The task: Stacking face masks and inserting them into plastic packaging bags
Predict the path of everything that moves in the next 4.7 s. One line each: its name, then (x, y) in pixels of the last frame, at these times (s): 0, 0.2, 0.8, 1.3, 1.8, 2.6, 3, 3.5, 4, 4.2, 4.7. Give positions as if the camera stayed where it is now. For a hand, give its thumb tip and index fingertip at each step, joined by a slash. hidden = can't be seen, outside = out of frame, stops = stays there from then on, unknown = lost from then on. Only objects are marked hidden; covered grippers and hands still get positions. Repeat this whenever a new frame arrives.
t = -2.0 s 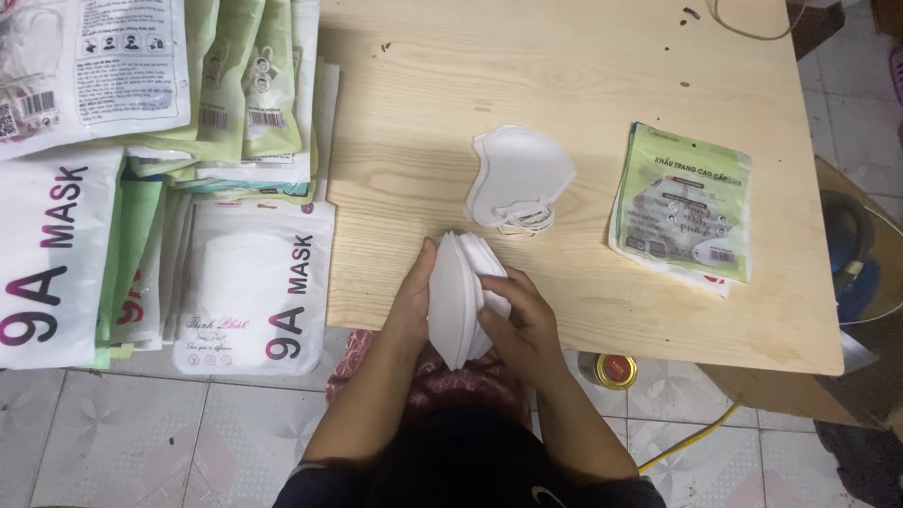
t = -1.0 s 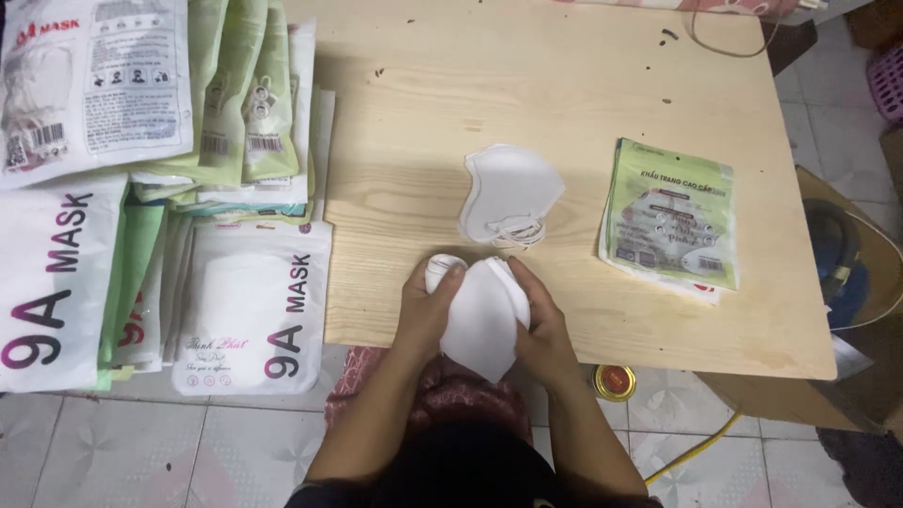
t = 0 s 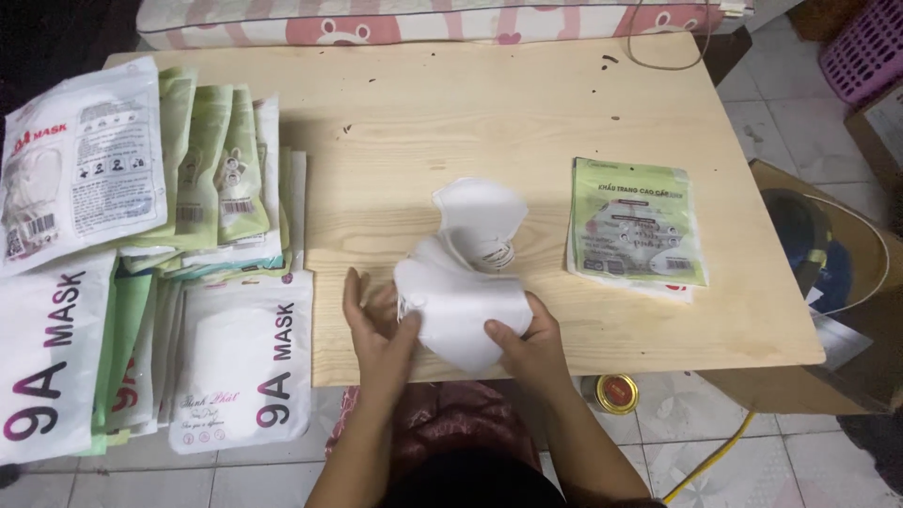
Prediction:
stack of white face masks: (460, 306) (451, 305) (435, 298) (395, 291) (391, 295) (324, 313) (285, 333) (497, 323) (560, 319) (560, 316) (574, 311)
green plastic mask bag: (636, 222) (636, 222) (636, 222) (636, 222) (637, 218) (578, 247) (435, 330) (412, 324) (418, 326) (403, 325) (401, 328)
left hand: (427, 309)/(363, 272) (478, 337)/(455, 316) (438, 333)/(433, 306) (414, 301)/(389, 300) (417, 312)/(390, 304) (376, 313)/(353, 332) (339, 349)/(325, 349) (487, 385)/(465, 345) (421, 389)/(438, 363) (402, 407)/(407, 340) (461, 340)/(449, 294)
right hand: (489, 325)/(496, 302) (476, 328)/(481, 301) (461, 324)/(485, 273) (599, 276)/(603, 240) (609, 273)/(605, 246) (542, 274)/(551, 242) (414, 323)/(399, 295) (501, 339)/(529, 328) (580, 326)/(584, 312) (576, 325)/(582, 308) (593, 322)/(600, 302)

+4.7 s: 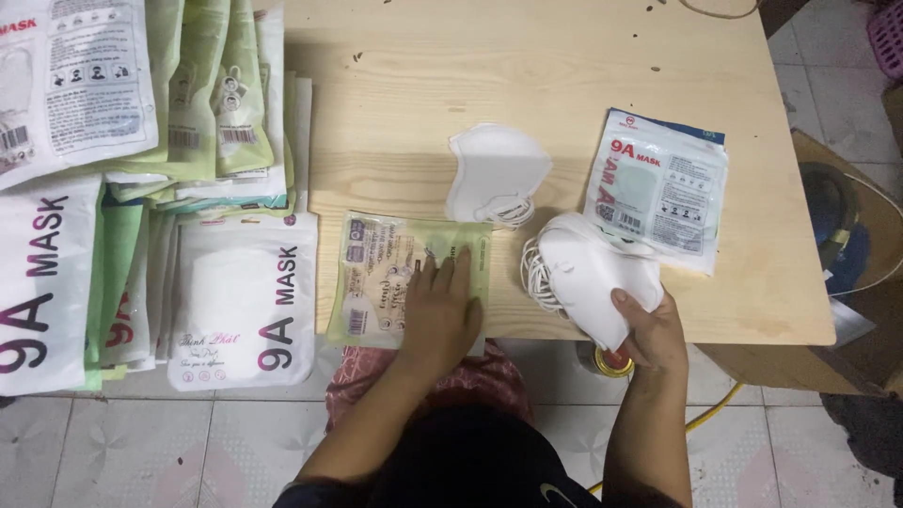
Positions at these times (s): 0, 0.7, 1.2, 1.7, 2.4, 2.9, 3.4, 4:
stack of white face masks: (593, 277) (496, 308) (504, 315) (502, 314) (463, 294) (431, 279) (431, 278) hidden
green plastic mask bag: (409, 282) (395, 270) (398, 266) (399, 273) (422, 261) (438, 276) (438, 280) (496, 327)
left hand: (472, 299)/(464, 250) (460, 290)/(455, 272) (450, 285)/(448, 260) (452, 277)/(451, 261) (468, 286)/(469, 265) (489, 365)/(484, 308) (465, 335)/(484, 316) (436, 342)/(447, 325)
right hand: (611, 290)/(621, 270) (523, 312)/(518, 287) (529, 306)/(509, 278) (530, 308)/(512, 273) (506, 322)/(506, 298) (539, 286)/(522, 271) (506, 274)/(497, 260) (523, 337)/(518, 308)

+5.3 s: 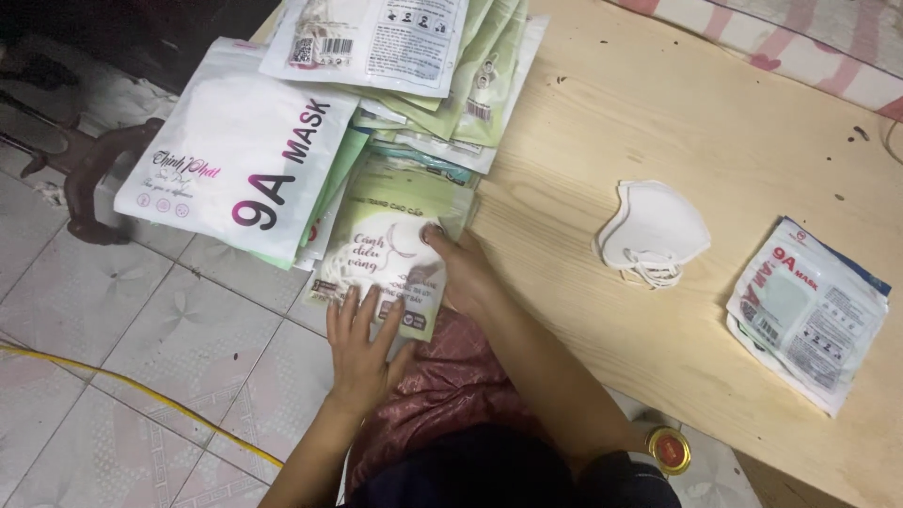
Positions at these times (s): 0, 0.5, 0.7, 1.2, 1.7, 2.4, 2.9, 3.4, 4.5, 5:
bunch of white face masks: (653, 230) (653, 230) (653, 230) (661, 223) (668, 229) (597, 256) (597, 251) (599, 265) (586, 246) (598, 255)
white face mask: hidden hidden hidden hidden hidden (675, 212) (729, 227) (629, 258) hidden hidden
white face mask: hidden hidden hidden hidden hidden hidden hidden (693, 205) (722, 231) (629, 246)
left hand: (412, 339)/(399, 302) (500, 345)/(492, 309) (580, 311)/(582, 275) (642, 219)/(636, 201) (621, 217)/(621, 194) (606, 215)/(610, 201) (598, 210)/(606, 206) (612, 217)/(626, 220) (581, 206)/(595, 207) (599, 210)/(613, 213)
right hand: (425, 228)/(424, 224) (682, 221)/(690, 210) (683, 209)/(723, 183) (691, 225)/(728, 201) (734, 227)/(737, 222) (685, 235)/(733, 210) (770, 231)/(776, 230) (664, 234)/(668, 226) (751, 233)/(777, 217) (640, 238)/(664, 208)

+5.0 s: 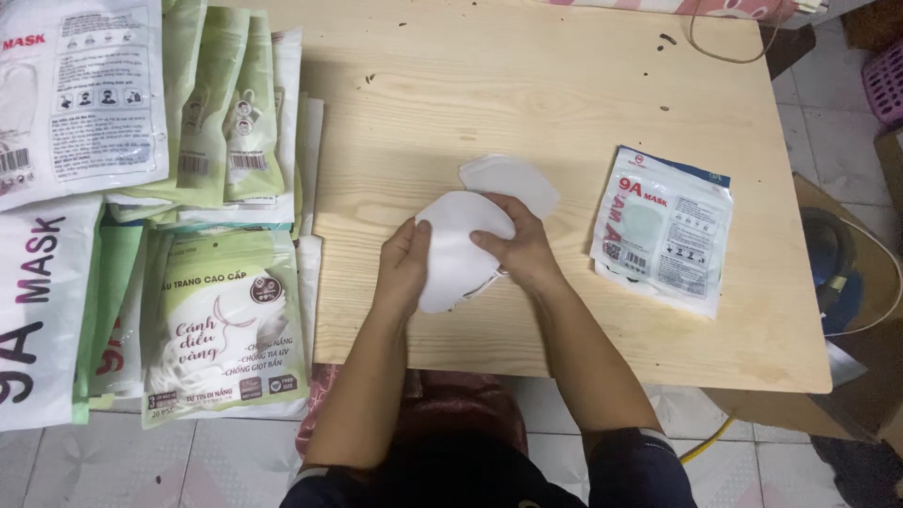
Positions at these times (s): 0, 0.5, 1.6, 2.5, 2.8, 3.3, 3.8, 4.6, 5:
bunch of white face masks: (460, 250) (450, 238) (460, 253) (418, 227) (417, 228) (421, 225) (432, 226) (436, 229) (426, 226)
white face mask: (511, 182) (511, 182) (463, 250) hidden hidden hidden hidden hidden hidden
white face mask: hidden hidden (504, 192) (504, 192) (504, 192) (509, 195) (545, 207) (442, 229) hidden
left hand: (421, 221)/(439, 216) (400, 218)/(417, 212) (428, 224)/(441, 217) (391, 219)/(414, 205) (387, 214)/(410, 199) (380, 212)/(394, 197) (394, 217)/(401, 205) (390, 213)/(404, 202) (378, 213)/(391, 203)
right hand: (468, 236)/(484, 195) (521, 207)/(559, 170) (497, 208)/(500, 205) (507, 200)/(540, 170) (513, 202)/(546, 160) (530, 184)/(541, 172) (575, 178)/(578, 173) (515, 188)/(539, 167) (512, 197)/(538, 163)

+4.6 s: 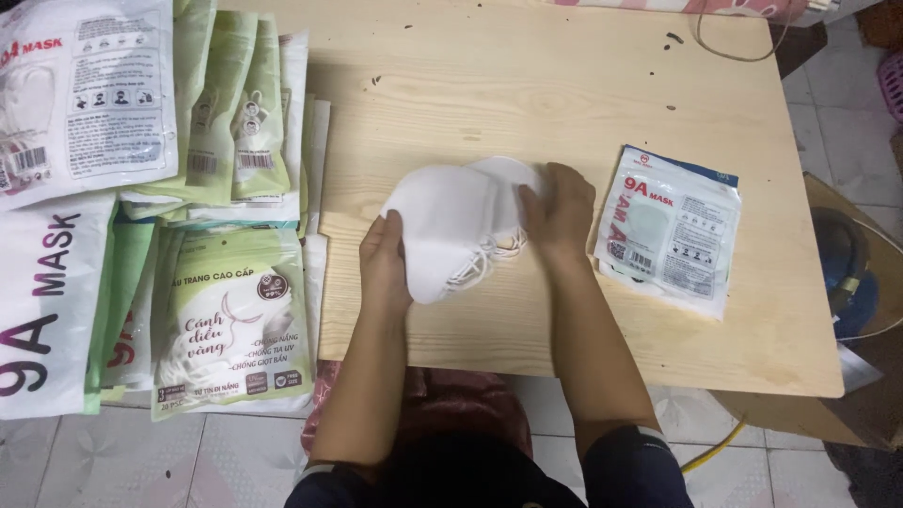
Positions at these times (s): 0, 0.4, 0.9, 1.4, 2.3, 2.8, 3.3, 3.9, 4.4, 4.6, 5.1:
bunch of white face masks: (440, 230) (430, 227) (424, 223) (441, 240) (457, 244) (461, 240) (413, 225) (414, 225) (441, 237) (450, 243) (464, 249)
white face mask: (509, 190) (509, 190) (537, 180) (486, 228) (461, 238) (464, 238) hidden hidden hidden hidden hidden
white face mask: hidden hidden hidden hidden (493, 187) (493, 187) (493, 187) (494, 206) (564, 191) (531, 217) (458, 254)
left hand: (394, 214)/(408, 203) (383, 214)/(396, 204) (380, 221)/(390, 209) (408, 219)/(424, 212) (408, 218)/(429, 214) (401, 213)/(430, 215) (387, 214)/(394, 196) (383, 213)/(386, 195) (409, 221)/(411, 207) (417, 223)/(424, 209) (421, 219)/(431, 209)
right hand: (519, 189)/(543, 168) (517, 198)/(543, 164) (571, 181)/(607, 153) (515, 206)/(527, 170) (497, 207)/(497, 204) (504, 201)/(501, 185) (513, 196)/(542, 165) (527, 193)/(538, 175) (602, 178)/(624, 169) (569, 188)/(581, 178) (494, 213)/(504, 202)

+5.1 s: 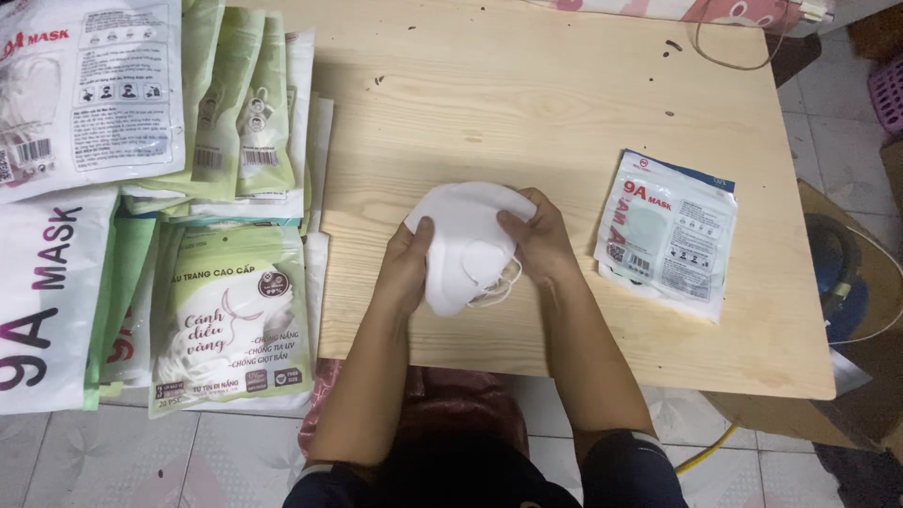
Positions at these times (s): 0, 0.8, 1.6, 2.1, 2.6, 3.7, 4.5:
bunch of white face masks: (466, 247) (460, 245) (454, 257) (455, 231) (458, 250) (488, 245) (440, 248)
left hand: (424, 217)/(433, 207) (423, 214)/(434, 206) (408, 211)/(417, 196) (399, 215)/(425, 207) (390, 206)/(418, 194) (457, 245)/(456, 211) (395, 209)/(413, 205)
right hand: (496, 211)/(506, 201) (487, 215)/(494, 203) (468, 248)/(467, 217) (454, 260)/(471, 201) (468, 242)/(472, 215) (505, 240)/(513, 199) (450, 271)/(453, 243)

